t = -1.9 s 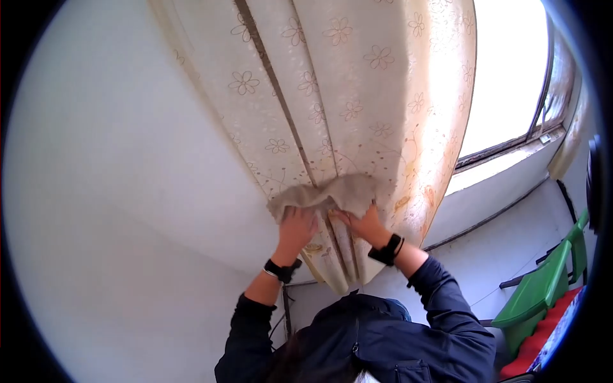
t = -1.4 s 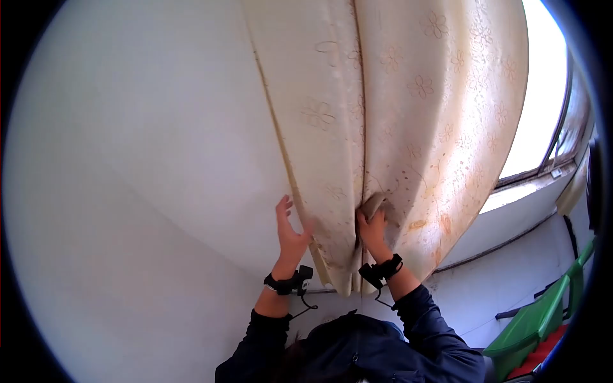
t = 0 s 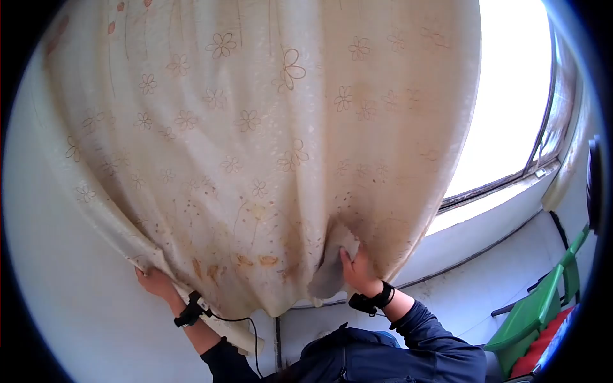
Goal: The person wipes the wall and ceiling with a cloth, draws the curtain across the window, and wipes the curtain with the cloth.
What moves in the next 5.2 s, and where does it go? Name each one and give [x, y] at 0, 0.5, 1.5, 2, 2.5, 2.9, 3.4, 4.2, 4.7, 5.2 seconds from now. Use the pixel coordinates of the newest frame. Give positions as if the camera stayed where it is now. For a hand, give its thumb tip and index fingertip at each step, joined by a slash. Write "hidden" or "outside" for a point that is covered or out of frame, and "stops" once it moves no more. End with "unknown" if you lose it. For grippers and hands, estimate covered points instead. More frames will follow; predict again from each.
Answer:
grey-brown cleaning cloth: [333, 259] [393, 263] [476, 203] [505, 168] [524, 139] [548, 133] [545, 138] [548, 134] [516, 180] [369, 245]
cream floral curtain: [268, 144] [333, 129] [352, 95] [314, 95] [420, 109] [439, 97] [445, 106] [460, 121] [379, 141] [316, 40]
left hand: [145, 266]/[137, 263] [292, 242]/[279, 219] [424, 191]/[402, 175] [437, 191]/[422, 176] [504, 176]/[515, 165] [523, 168]/[526, 154] [513, 160]/[518, 151] [519, 163]/[523, 156] [435, 214]/[440, 205] [297, 231]/[291, 211]
right hand: [342, 251]/[348, 236] [407, 254]/[409, 241] [468, 172]/[458, 177] [444, 147]/[437, 149] [526, 108]/[519, 119] [553, 103]/[546, 108] [553, 111]/[550, 117] [554, 104]/[550, 104] [529, 141]/[524, 142] [359, 243]/[381, 227]

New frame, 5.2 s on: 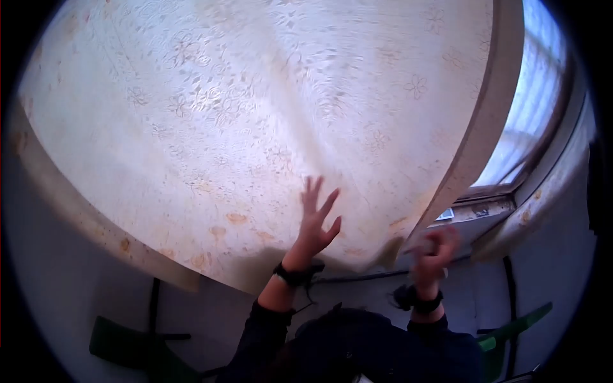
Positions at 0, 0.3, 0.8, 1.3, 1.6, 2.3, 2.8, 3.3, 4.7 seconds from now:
grey-brown cleaning cloth: [422, 245] [471, 178] [500, 147] [505, 48] [498, 51] [461, 39] [477, 8] outside [461, 33]
left hand: [333, 220]/[334, 194] [471, 166]/[465, 158] [488, 147]/[480, 133] [495, 40]/[491, 24] [494, 52]/[496, 35] [442, 11]/[440, 17] outside outside [454, 35]/[457, 23]
right hand: [413, 243]/[435, 227] [478, 163]/[477, 143] [506, 122]/[504, 118] [511, 51]/[508, 45] [504, 60]/[505, 46] [489, 71]/[487, 71] [506, 22]/[507, 24] outside/[505, 1] [467, 50]/[471, 36]

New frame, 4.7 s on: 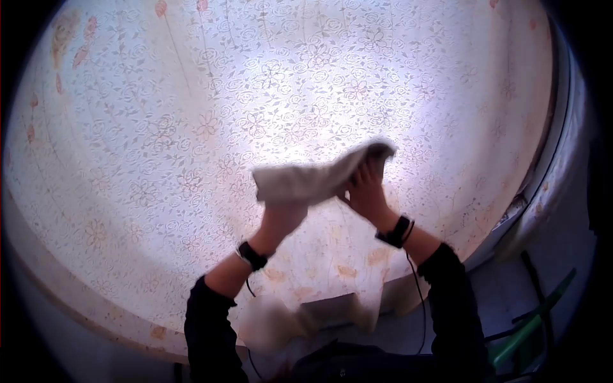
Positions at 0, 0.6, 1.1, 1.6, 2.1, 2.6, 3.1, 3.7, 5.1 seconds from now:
grey-brown cleaning cloth: [322, 178] [297, 17] [324, 224] [292, 71] [285, 193] [261, 166] [289, 219] [294, 236] [309, 271]
cream floral curtain: [283, 148] [283, 148] [283, 148] [283, 148] [283, 148] [283, 148] [283, 148] [266, 211] [285, 212]
left hand: [305, 197]/[309, 177] [278, 60]/[275, 29] [305, 237]/[308, 224] [273, 117]/[276, 87] [264, 216]/[264, 207] [250, 192]/[241, 175] [280, 249]/[267, 229] [286, 243]/[276, 226] [298, 281]/[293, 266]
right hand: [336, 190]/[341, 168] [311, 40]/[320, 9] [340, 235]/[343, 220] [308, 100]/[316, 67] [299, 210]/[301, 192] [275, 182]/[277, 164] [303, 229]/[297, 203] [312, 235]/[301, 228] [322, 270]/[319, 265]

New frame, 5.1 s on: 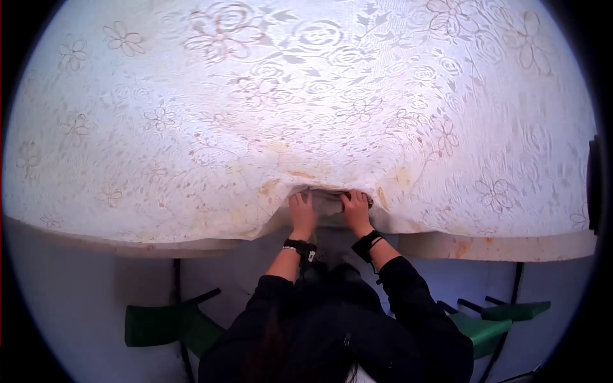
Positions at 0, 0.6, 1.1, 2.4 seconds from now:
grey-brown cleaning cloth: [329, 200] [332, 205] [315, 226] [162, 241]
cream floral curtain: [311, 120] [306, 128] [276, 103] [276, 103]
left hand: [312, 208]/[310, 189] [311, 214]/[313, 203] [302, 241]/[302, 235] [160, 249]/[155, 244]
right hand: [346, 203]/[343, 196] [347, 213]/[345, 202] [339, 226]/[334, 219] [170, 241]/[162, 234]

